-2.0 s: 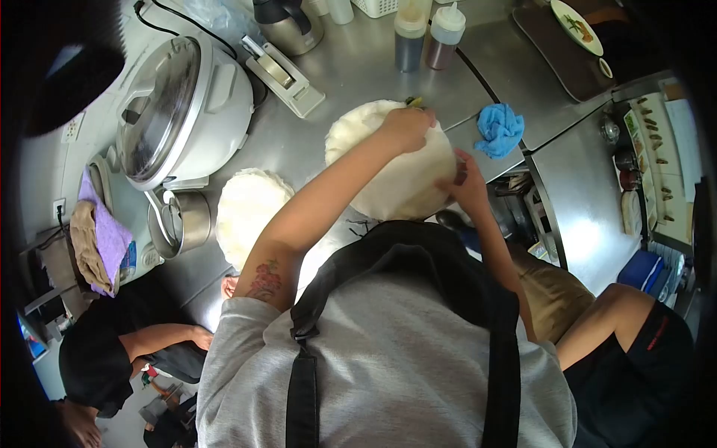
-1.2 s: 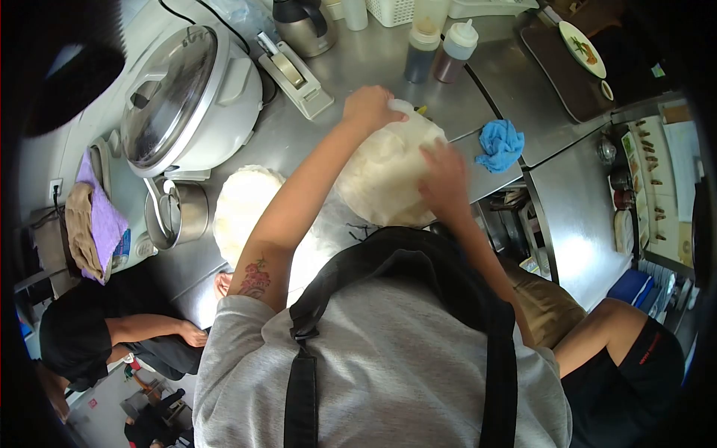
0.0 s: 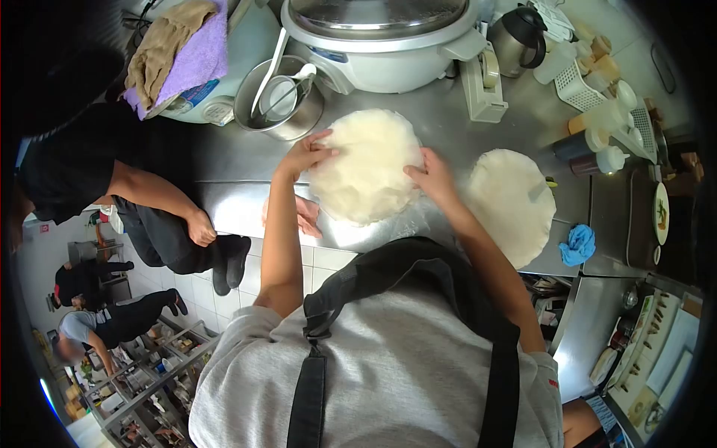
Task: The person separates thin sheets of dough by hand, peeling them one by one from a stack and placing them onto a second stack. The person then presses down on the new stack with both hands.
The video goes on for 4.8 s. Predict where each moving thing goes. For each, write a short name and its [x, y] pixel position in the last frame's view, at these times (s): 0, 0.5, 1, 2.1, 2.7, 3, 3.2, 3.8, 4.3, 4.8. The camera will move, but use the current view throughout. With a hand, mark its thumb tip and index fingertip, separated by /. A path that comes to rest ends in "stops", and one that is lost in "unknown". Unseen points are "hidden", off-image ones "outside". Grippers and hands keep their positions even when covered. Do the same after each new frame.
thin round dough sheet: [511, 206] [511, 206] [512, 207] [513, 202] [506, 207] [509, 208] [534, 209] [602, 229] [462, 214] [363, 168]
left hand: [335, 154]/[332, 137] [319, 172]/[301, 138] [456, 216]/[466, 197] [479, 209]/[481, 200] [473, 219]/[472, 204] [473, 219]/[473, 202] [486, 209]/[488, 190] [489, 222]/[505, 194] [447, 203]/[453, 142] [323, 152]/[312, 132]
right hand: [403, 168]/[409, 152] [407, 190]/[419, 151] [472, 222]/[488, 204] [478, 219]/[491, 202] [506, 216]/[507, 217] [561, 208]/[560, 209] [584, 209]/[584, 210] [639, 250]/[636, 253] [496, 206]/[495, 197] [404, 149]/[416, 125]

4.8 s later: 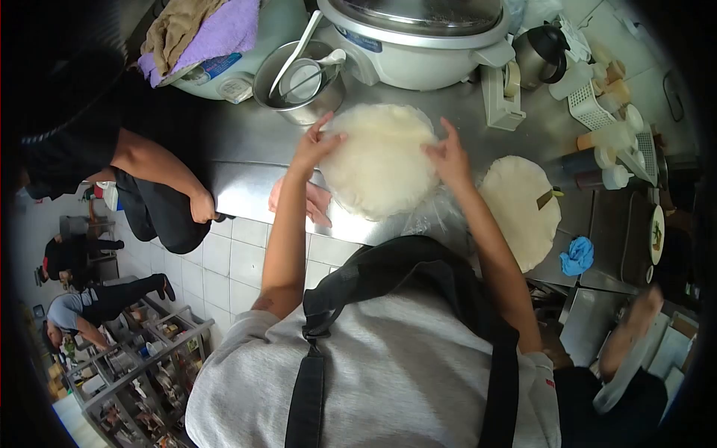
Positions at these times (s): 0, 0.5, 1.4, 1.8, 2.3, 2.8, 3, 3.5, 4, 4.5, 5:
yellow-green leaf strip: [548, 198] [548, 198] [548, 198] [543, 219] [574, 188] [564, 178] stops
left hand: [343, 139]/[332, 119] [338, 157]/[335, 123] [533, 197]/[549, 188] [534, 198]/[555, 188] [522, 203]/[537, 175] [503, 206]/[514, 179] [497, 207]/[512, 185] [505, 206]/[510, 182] [500, 210]/[506, 180] [500, 206]/[506, 192] [503, 207]/[507, 178]
right hand: [425, 145]/[439, 124] [432, 168]/[443, 137] [560, 207]/[562, 207] [548, 240]/[550, 240] [588, 211]/[586, 208] [528, 212]/[531, 203] [516, 217]/[517, 209] [511, 208]/[510, 200] [512, 200]/[507, 200] [511, 196]/[506, 194] [506, 198]/[502, 202]

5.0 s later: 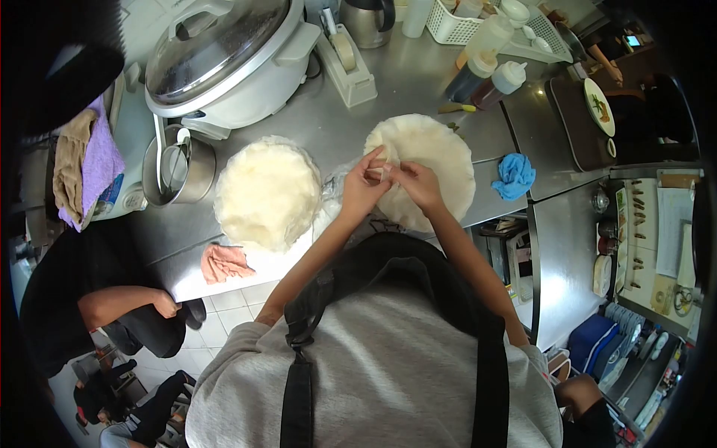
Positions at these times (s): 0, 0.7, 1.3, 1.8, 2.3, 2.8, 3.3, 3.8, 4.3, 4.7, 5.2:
thin round dough sheet: [421, 170] [465, 169] [558, 205] [422, 182] [427, 178] [421, 183] [422, 182] [418, 184] stops
left hand: [391, 178]/[381, 148] [382, 178]/[371, 164] [378, 178]/[366, 164] [397, 196]/[397, 178] [390, 196]/[392, 187] [393, 188]/[390, 174] [397, 186]/[389, 166] [394, 192]/[391, 169] [389, 178]/[382, 144] [400, 176]/[385, 138] [394, 167]/[383, 131]
right hand: [391, 168]/[392, 172] [504, 168]/[501, 176] [597, 189]/[591, 187] [398, 191]/[396, 180] [394, 203]/[402, 191] [398, 197]/[404, 198] [407, 191]/[414, 192] [436, 186]/[441, 186] [413, 175]/[418, 176] [421, 173]/[426, 172] [408, 177]/[411, 165]

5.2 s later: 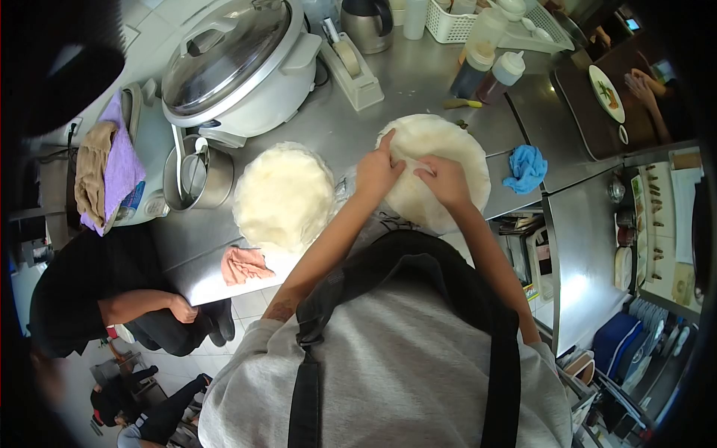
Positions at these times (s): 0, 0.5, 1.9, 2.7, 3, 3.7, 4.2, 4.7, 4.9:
thin round dough sheet: [428, 185] [426, 186] [425, 182] [432, 174] [434, 178] [437, 185] [484, 184] [422, 197] [418, 192]
left hand: [403, 165]/[390, 131] [402, 160]/[389, 123] [417, 145]/[418, 130] [417, 148]/[414, 142] [436, 150]/[434, 141] [436, 151]/[423, 153] [478, 178]/[488, 163] [391, 188]/[396, 178] [388, 192]/[393, 179]
right hand: [416, 174]/[419, 161] [420, 176]/[418, 159] [423, 152]/[429, 146] [459, 162]/[462, 167] [437, 175]/[447, 162] [438, 163]/[452, 160] [491, 179]/[508, 172] [399, 176]/[406, 167] [411, 166]/[421, 159]

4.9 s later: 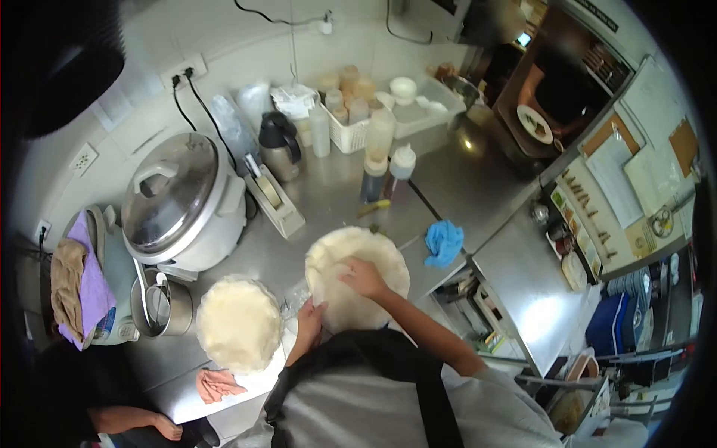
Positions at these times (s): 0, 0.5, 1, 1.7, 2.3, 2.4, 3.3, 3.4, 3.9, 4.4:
thin round dough sheet: [350, 297] [352, 298] [352, 299] [351, 295] [405, 281] [414, 279] [535, 266] [500, 263] [221, 329] [234, 327]
thin round dough sheet: hidden hidden hidden hidden [342, 297] [344, 295] [337, 291] [315, 298] [239, 330] [239, 330]
left hand: [325, 303]/[326, 291] [334, 285]/[326, 266] [326, 290]/[324, 284] [339, 271]/[331, 262] [345, 278]/[338, 278] [346, 277]/[340, 278] [333, 278]/[322, 269] [325, 282]/[312, 266] [194, 337]/[196, 324] [211, 350]/[192, 341]
right hand: [337, 277]/[345, 269] [334, 283]/[334, 275] [344, 284]/[343, 279] [345, 278]/[355, 274] [424, 265]/[426, 264] [435, 263]/[435, 263] [533, 237]/[537, 236] [493, 238]/[491, 233] [233, 293]/[239, 297] [263, 308]/[260, 281]

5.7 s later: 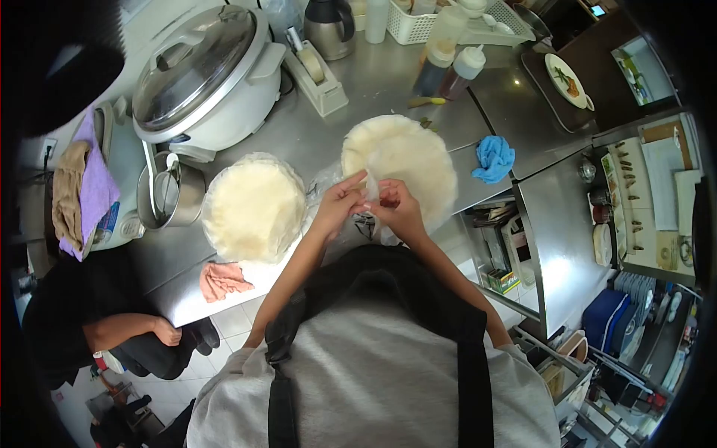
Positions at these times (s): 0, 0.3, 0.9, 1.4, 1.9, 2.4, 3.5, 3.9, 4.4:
thin round dough sheet: [403, 185] [413, 177] [408, 155] [432, 155] [406, 152] [514, 136] [358, 197] [356, 186] [351, 182]
left hand: [362, 192]/[364, 174] [375, 193]/[377, 183] [347, 177]/[346, 180] [386, 174]/[391, 167] [374, 169]/[372, 158] [412, 155]/[409, 130] [358, 172]/[349, 170] [328, 170]/[325, 176] [343, 162]/[343, 150]
right hand: [368, 206]/[381, 185] [374, 198]/[377, 188] [424, 178]/[424, 184] [407, 174]/[410, 171] [416, 162]/[417, 159] [443, 149]/[435, 129] [385, 185]/[389, 184] [419, 162]/[422, 165] [362, 168]/[368, 141]

